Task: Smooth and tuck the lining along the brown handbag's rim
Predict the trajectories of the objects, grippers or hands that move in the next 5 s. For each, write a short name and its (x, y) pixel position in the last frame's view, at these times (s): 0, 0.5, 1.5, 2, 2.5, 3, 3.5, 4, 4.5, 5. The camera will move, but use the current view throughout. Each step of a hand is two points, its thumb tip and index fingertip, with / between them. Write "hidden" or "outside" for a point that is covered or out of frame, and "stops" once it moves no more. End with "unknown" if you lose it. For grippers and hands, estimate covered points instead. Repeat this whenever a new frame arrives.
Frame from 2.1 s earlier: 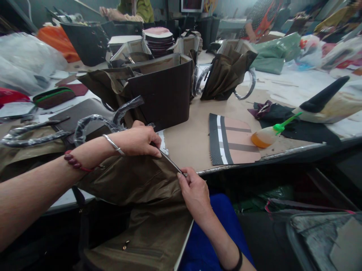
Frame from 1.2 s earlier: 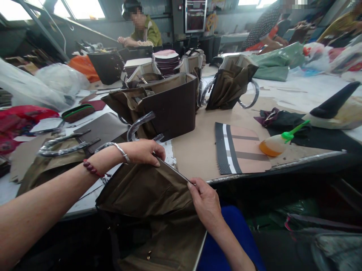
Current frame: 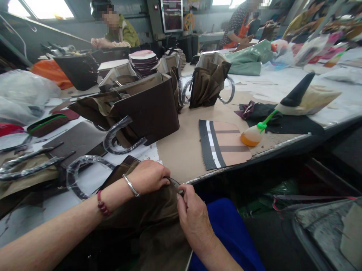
brown handbag with olive lining: (144, 224) (150, 224) (150, 226) (145, 244) (151, 255) outside outside (190, 235) (190, 216) (189, 213)
left hand: (169, 180)/(164, 182) (170, 182)/(167, 183) (168, 183)/(166, 187) (161, 192)/(168, 195) (154, 203)/(163, 209) (101, 259)/(126, 251) (126, 265)/(154, 245) (168, 210)/(179, 209) (177, 187)/(181, 193) (180, 185)/(184, 191)
right hand: (181, 198)/(177, 191) (183, 191)/(184, 199) (182, 187)/(180, 187) (171, 190)/(169, 189) (188, 214)/(182, 204) (183, 230)/(173, 228) (214, 265)/(205, 240) (219, 181)/(207, 185) (209, 192)/(204, 188) (212, 181)/(216, 175)

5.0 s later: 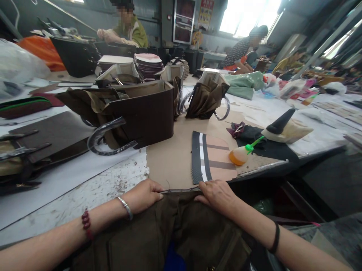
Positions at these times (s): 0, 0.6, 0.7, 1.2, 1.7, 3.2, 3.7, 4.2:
brown handbag with olive lining: (170, 230) (163, 240) (163, 242) (161, 248) (163, 246) hidden hidden hidden
right hand: (197, 196)/(203, 191) (183, 194)/(185, 193) (182, 195)/(184, 194) (183, 191)/(184, 192) (182, 191)/(184, 191) unknown

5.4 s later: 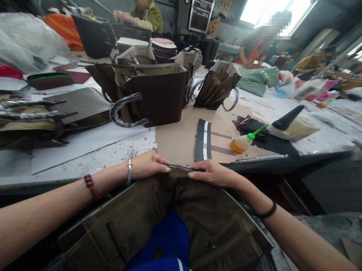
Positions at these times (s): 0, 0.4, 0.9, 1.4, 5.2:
brown handbag with olive lining: (167, 207) (170, 208) (171, 210) (172, 212) hidden
left hand: (173, 173)/(174, 173) (176, 176)/(177, 177) (178, 176)/(179, 176) (181, 178)/(182, 177) unknown
right hand: (190, 177)/(183, 174) (192, 174)/(188, 175) (192, 177)/(190, 178) (190, 176)/(194, 179) unknown

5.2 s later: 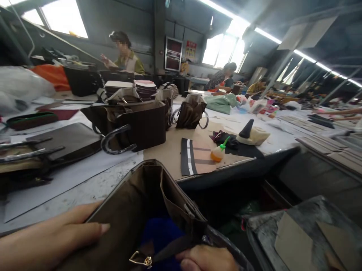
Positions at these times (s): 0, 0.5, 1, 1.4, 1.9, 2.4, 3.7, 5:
brown handbag with olive lining: hidden (141, 226) (145, 241) (163, 228) (171, 228) (172, 227) (170, 232) (172, 232)

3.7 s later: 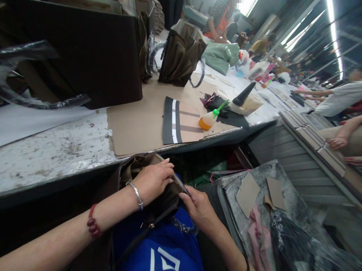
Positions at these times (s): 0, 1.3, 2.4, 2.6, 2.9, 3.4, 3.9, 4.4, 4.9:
left hand: (170, 178)/(171, 183) (171, 176)/(174, 180) (172, 175)/(173, 178) (170, 176)/(171, 175) (163, 173)/(164, 172) (164, 169)/(163, 174) (164, 169)/(163, 173) stops
right hand: (182, 193)/(177, 195) (181, 185)/(182, 192) (177, 183)/(170, 179) (175, 183)/(170, 183) (175, 185)/(169, 185) (174, 183)/(168, 177) (174, 182)/(170, 185) (173, 182)/(171, 186) (173, 182)/(169, 183)

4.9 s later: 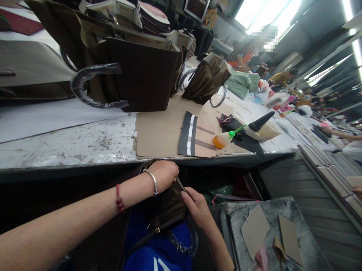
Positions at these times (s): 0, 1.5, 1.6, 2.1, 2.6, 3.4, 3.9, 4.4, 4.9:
brown handbag with olive lining: (152, 205) (146, 209) (145, 208) (146, 203) (146, 202) (141, 205) (142, 205) (142, 204) (139, 206)
left hand: (174, 178)/(174, 179) (158, 173)/(159, 171) (160, 175)/(160, 175) (164, 169)/(159, 171) (165, 167)/(159, 171) (155, 168)/(152, 169) (156, 165)/(151, 168) (157, 164)/(151, 167) (153, 167)/(150, 168)
right hand: (182, 193)/(177, 193) (173, 192)/(182, 201) (173, 192)/(182, 200) (174, 188)/(167, 180) (173, 184)/(167, 183) (166, 179)/(169, 187) (165, 178)/(158, 169) (165, 179)/(157, 173) (158, 169)/(154, 174)

